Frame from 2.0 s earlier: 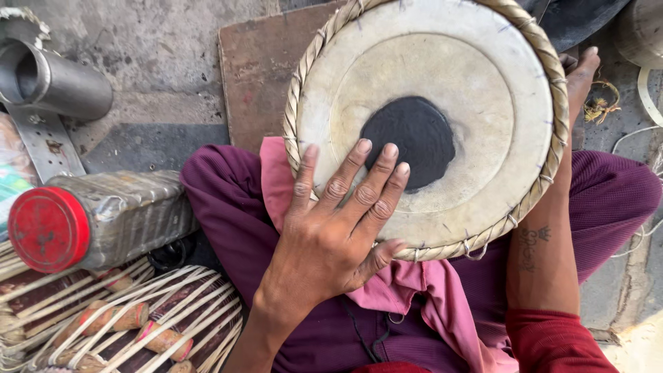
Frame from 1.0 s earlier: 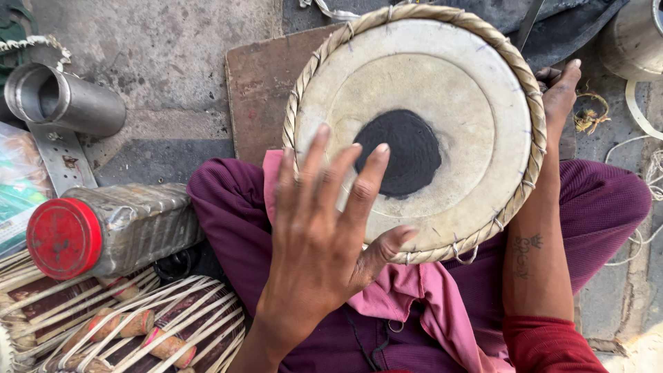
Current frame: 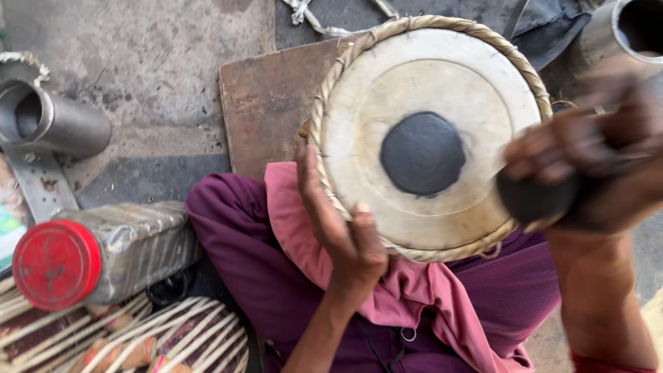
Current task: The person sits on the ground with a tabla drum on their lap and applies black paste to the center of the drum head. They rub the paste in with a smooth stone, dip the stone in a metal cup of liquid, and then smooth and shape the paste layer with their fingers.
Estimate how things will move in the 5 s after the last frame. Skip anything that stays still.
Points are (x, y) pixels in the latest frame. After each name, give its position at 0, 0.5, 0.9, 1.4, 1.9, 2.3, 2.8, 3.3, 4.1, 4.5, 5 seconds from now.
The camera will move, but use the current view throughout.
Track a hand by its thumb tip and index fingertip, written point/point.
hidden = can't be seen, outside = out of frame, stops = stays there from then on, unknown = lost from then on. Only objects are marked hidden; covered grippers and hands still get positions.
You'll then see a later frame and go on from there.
tabla drum: (430, 139) (460, 127) (478, 100) (492, 88) (420, 131) (405, 127) (400, 144) (397, 155) (401, 150) (401, 148) (401, 145)
smooth black rubbing stone: (537, 193) (519, 82) (511, 148) (524, 185) (533, 212) (429, 321) stops
dark gray cloth mat: (539, 29) (539, 29) (539, 29) (539, 29) (539, 29) (539, 29) (539, 29) (500, 27) (490, 34) (492, 30) (522, 59)
curved metal strip: (515, 19) (515, 19) (515, 19) (515, 19) (515, 19) (515, 19) outside outside (602, 153) stops
left hand: (361, 202)/(314, 152) (429, 191)/(390, 143) (446, 164)/(405, 117) (426, 159)/(393, 137) (329, 199)/(309, 150) (431, 172)/(419, 98) (436, 189)/(423, 110) (435, 205)/(418, 127) (441, 199)/(428, 124) (442, 195)/(430, 119) (438, 194)/(426, 119)
right hand: outside/(549, 128) (579, 7)/(549, 8) (525, 52)/(538, 52) (516, 24)/(529, 44) (575, 163)/(572, 165) (541, 209)/(528, 211) (488, 25)/(543, 6) (537, 3)/outside (488, 116)/(501, 80) (476, 111)/(485, 87) (475, 92)/(487, 91)

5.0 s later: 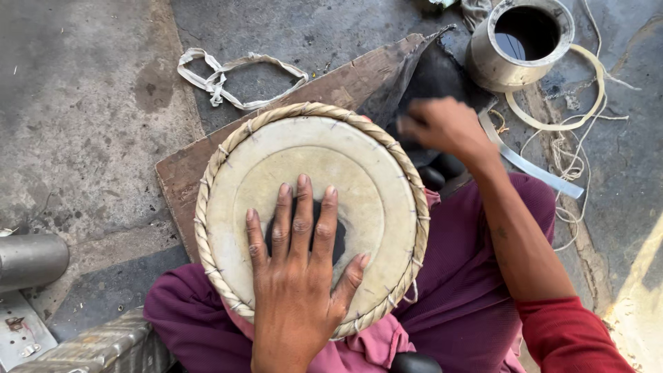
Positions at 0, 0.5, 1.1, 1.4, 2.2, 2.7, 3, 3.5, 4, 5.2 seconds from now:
dark gray cloth mat: (430, 83) (404, 85) (398, 80) stops
left hand: (364, 256)/(328, 191) (363, 258)/(328, 195) (359, 258)/(325, 193) (358, 254)/(325, 191) (357, 250)/(325, 189) (357, 245)/(324, 185) (358, 245)/(326, 185) (357, 246)/(326, 187) (359, 248)/(327, 188) (351, 249)/(315, 190)
right hand: (401, 120)/(414, 114) (411, 67)/(412, 54) (388, 154)/(376, 127) (390, 157)/(377, 135) (381, 146)/(374, 120) (400, 115)/(402, 94) (387, 130)/(380, 108) (403, 111)/(408, 98) (392, 132)/(393, 119) (399, 121)/(399, 109)

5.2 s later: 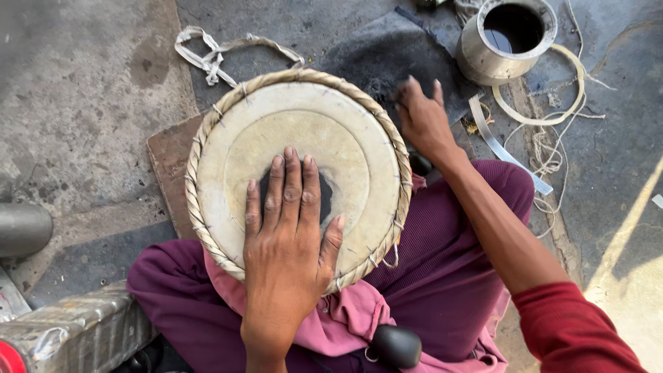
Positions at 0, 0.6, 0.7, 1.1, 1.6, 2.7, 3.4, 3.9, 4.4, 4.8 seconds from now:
tabla drum: (299, 183) (300, 185) (298, 185) (300, 188) (299, 188) (297, 187) (294, 183) (308, 204) (318, 194) (317, 175)
dark gray cloth mat: (392, 66) (392, 66) (392, 66) (392, 66) (392, 66) (392, 66) (392, 66) (389, 85) (390, 80) (418, 89)
lump of black paste: hidden hidden hidden hidden (401, 87) hidden (419, 69) hidden hidden hidden
left hand: (339, 219)/(306, 160) (339, 221)/(306, 163) (337, 222)/(306, 163) (339, 222)/(307, 164) (337, 220)/(307, 163) (339, 222)/(308, 165) (334, 220)/(306, 161) (338, 233)/(310, 176) (346, 233)/(323, 175) (344, 220)/(321, 165)
right hand: (392, 111)/(392, 100) (403, 105)/(402, 100) (401, 101)/(398, 94) (385, 125)/(386, 109) (410, 91)/(419, 75) (381, 130)/(377, 110) (422, 73)/(430, 53) (408, 18)/outside (445, 76)/(459, 27) (454, 121)/(471, 73)

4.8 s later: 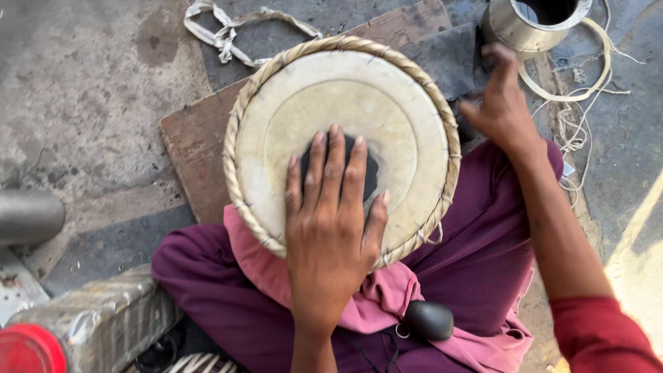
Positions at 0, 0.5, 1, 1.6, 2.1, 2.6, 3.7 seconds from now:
tabla drum: (342, 153) (352, 140) (352, 140) (341, 136) (306, 146) (312, 130) (316, 145)
smooth black rubbing stone: (429, 320) (429, 320) (441, 309) (374, 317) hidden hidden hidden
lump of black paste: hidden hidden hidden (454, 27) (394, 9) (401, 19) (443, 79)
left hand: (380, 196)/(358, 139) (409, 301)/(400, 247) (459, 332)/(435, 293) (365, 294)/(389, 290) (237, 112)/(211, 83) (306, 105)/(296, 70) (312, 105)/(305, 77)
right hand: (472, 99)/(493, 47) (449, 123)/(477, 65) (473, 86)/(523, 43) (444, 99)/(496, 48) (399, 98)/(444, 24) (403, 79)/(403, 41) (421, 127)/(470, 83)

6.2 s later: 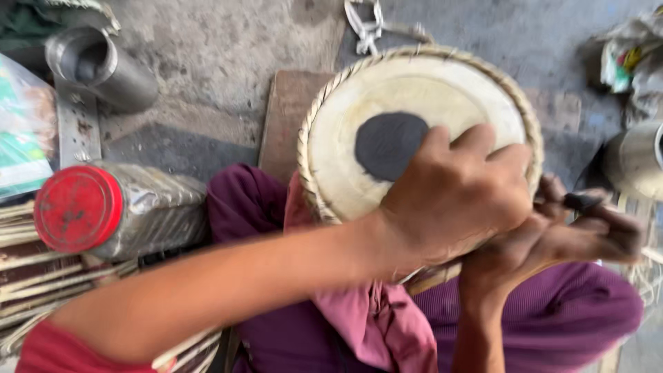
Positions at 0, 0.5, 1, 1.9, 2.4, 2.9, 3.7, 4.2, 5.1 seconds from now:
tabla drum: (420, 161) (417, 151) (421, 151) (418, 145) (428, 145) (416, 156) (424, 165) (439, 175) (460, 205)
lump of black paste: (580, 202) (586, 180) (602, 172) (599, 142) (593, 154) (586, 165) (599, 181) (625, 219) (620, 230)
left hand: (465, 130)/(470, 122) (442, 88)/(442, 82) unknown
right hand: (523, 222)/(597, 221) (530, 200)/(557, 174) (538, 185)/(531, 161) (555, 170)/(610, 148) (540, 171)/(630, 149) (516, 187)/(620, 163) (552, 196)/(640, 186) (559, 230)/(559, 197) (569, 292)/(610, 278)

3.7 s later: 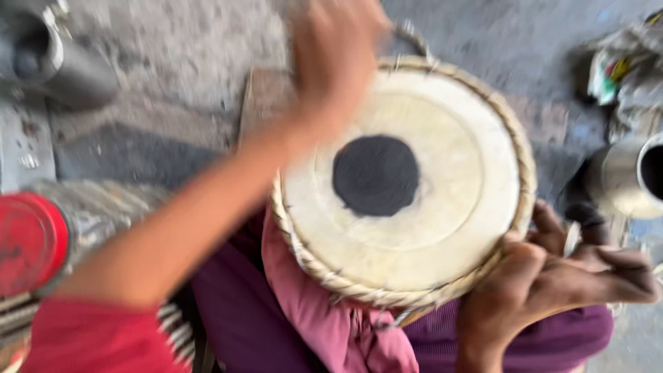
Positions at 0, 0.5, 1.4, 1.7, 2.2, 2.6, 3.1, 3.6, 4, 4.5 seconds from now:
tabla drum: (404, 183) (420, 189) (440, 227) (443, 231) (447, 230) (456, 233) (482, 240) (443, 226) (455, 246) (457, 267)
smooth black rubbing stone: hidden hidden hidden (489, 319) (521, 311) (518, 275) (601, 244) (654, 225) hidden hidden
lump of black paste: (583, 214) (604, 250) (601, 266) (599, 273) (587, 231) (563, 223) hidden hidden hidden hidden
left hand: (388, 13)/(381, 32) (383, 42)/(375, 67) (468, 260)/(425, 238) (289, 266)/(264, 225) (345, 283)/(341, 223) (375, 283)/(354, 220) (419, 294)/(390, 238) (366, 296)/(337, 247) (374, 313)/(320, 268) (426, 176)/(441, 106)
right hand: (534, 228)/(624, 223) (539, 256)/(540, 219) (546, 327)/(587, 314) (551, 288)/(585, 292) (511, 266)/(602, 244) (512, 246)/(591, 227) (521, 187)/(573, 164) outside (509, 219)/(537, 210) (532, 308)/(582, 293)

